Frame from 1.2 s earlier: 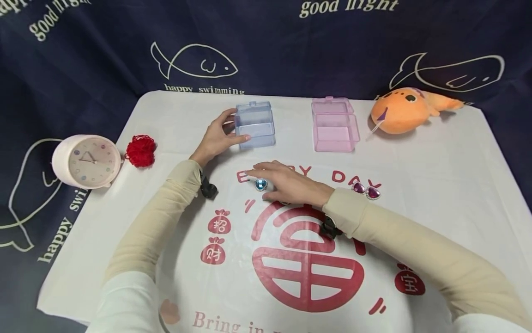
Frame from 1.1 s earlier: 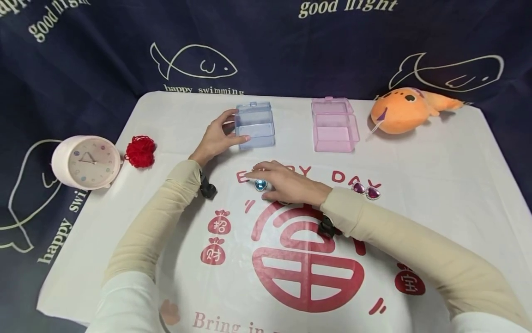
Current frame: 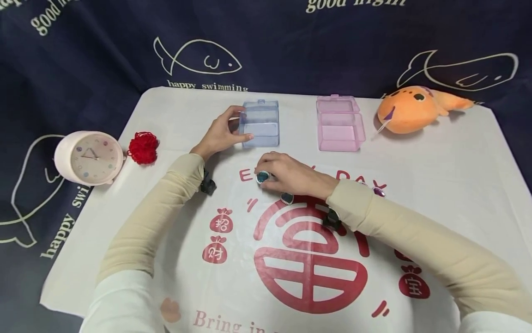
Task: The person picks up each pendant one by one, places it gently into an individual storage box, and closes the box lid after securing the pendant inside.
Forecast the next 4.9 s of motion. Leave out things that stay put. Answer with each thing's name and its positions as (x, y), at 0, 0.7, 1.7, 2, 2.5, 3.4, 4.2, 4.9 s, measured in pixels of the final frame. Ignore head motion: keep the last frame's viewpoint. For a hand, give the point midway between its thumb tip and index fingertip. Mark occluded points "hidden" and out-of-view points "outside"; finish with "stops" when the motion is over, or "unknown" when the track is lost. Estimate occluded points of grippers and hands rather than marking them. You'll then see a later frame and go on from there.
blue gem pendant: (263, 177) (257, 137) (250, 124) (250, 126) (250, 129) stops
right hand: (262, 182) (257, 138) (252, 126) (253, 130) (255, 130) (272, 145) (291, 202) (290, 203)

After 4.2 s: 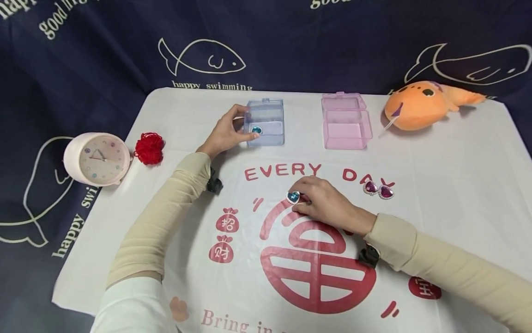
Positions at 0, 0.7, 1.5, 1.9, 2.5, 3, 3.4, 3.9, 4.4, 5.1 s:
blue gem pendant: (293, 197) (292, 198) (290, 187) (284, 165) (273, 127) (269, 118) (268, 124) (269, 130) (268, 131) (273, 131)
right hand: (296, 202) (295, 202) (291, 191) (286, 168) (277, 129) (272, 120) (272, 125) (274, 129) (275, 128) (274, 124)

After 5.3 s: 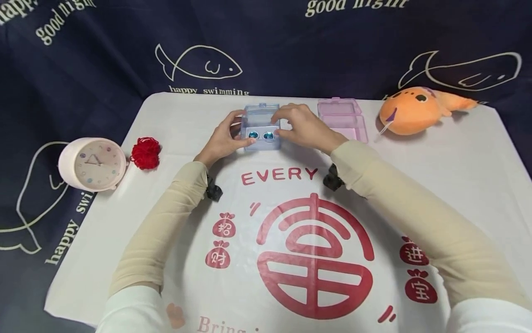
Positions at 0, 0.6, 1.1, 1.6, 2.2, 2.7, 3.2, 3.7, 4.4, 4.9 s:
magenta gem pendant: (367, 191) (367, 191) (367, 191) (367, 191) (367, 192) (364, 188) (361, 169) (351, 132) (334, 128) (329, 131)
left hand: (255, 125) (255, 112) (329, 114) (339, 125) stops
right hand: (279, 126) (342, 133) (372, 174) (372, 196) (371, 196) (368, 193) (365, 172) (356, 133) (339, 131) (335, 132)

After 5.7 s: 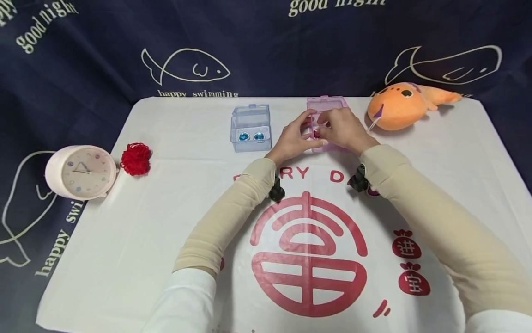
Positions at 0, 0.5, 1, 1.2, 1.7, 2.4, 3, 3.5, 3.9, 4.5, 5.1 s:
magenta gem pendant: (373, 193) (373, 193) (373, 193) (373, 190) (373, 191) (370, 190) (358, 160) (346, 132) (341, 123) (332, 129) (333, 134)
right hand: (324, 127) (348, 139) (375, 181) (378, 191) (378, 195) (375, 194) (363, 163) (352, 135) (345, 124) (338, 130) (340, 134)

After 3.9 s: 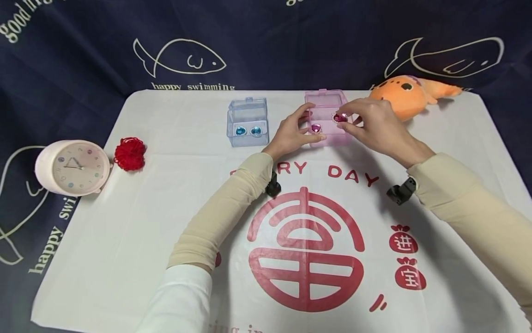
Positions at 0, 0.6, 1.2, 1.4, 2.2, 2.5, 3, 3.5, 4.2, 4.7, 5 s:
magenta gem pendant: (340, 117) (330, 124) (331, 128) stops
right hand: (344, 119) (337, 125) (338, 129) (338, 129) (333, 103) (332, 78) (343, 85) (347, 80) (355, 71) (352, 91) (352, 107)

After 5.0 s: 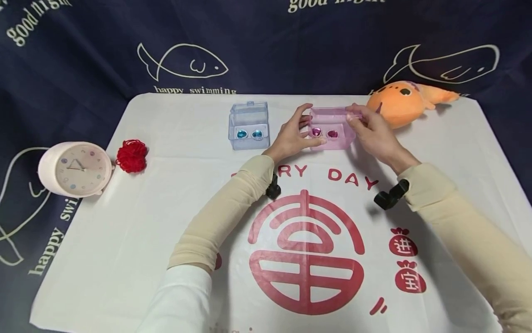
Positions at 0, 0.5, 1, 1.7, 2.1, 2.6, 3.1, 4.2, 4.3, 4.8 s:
left hand: (325, 122) (328, 124) (327, 120) (319, 113) (264, 105) (240, 124) stops
right hand: (352, 110) (349, 126) (351, 124) (354, 120) (325, 89) (278, 93) (270, 103) (265, 82) (264, 82) (259, 104)

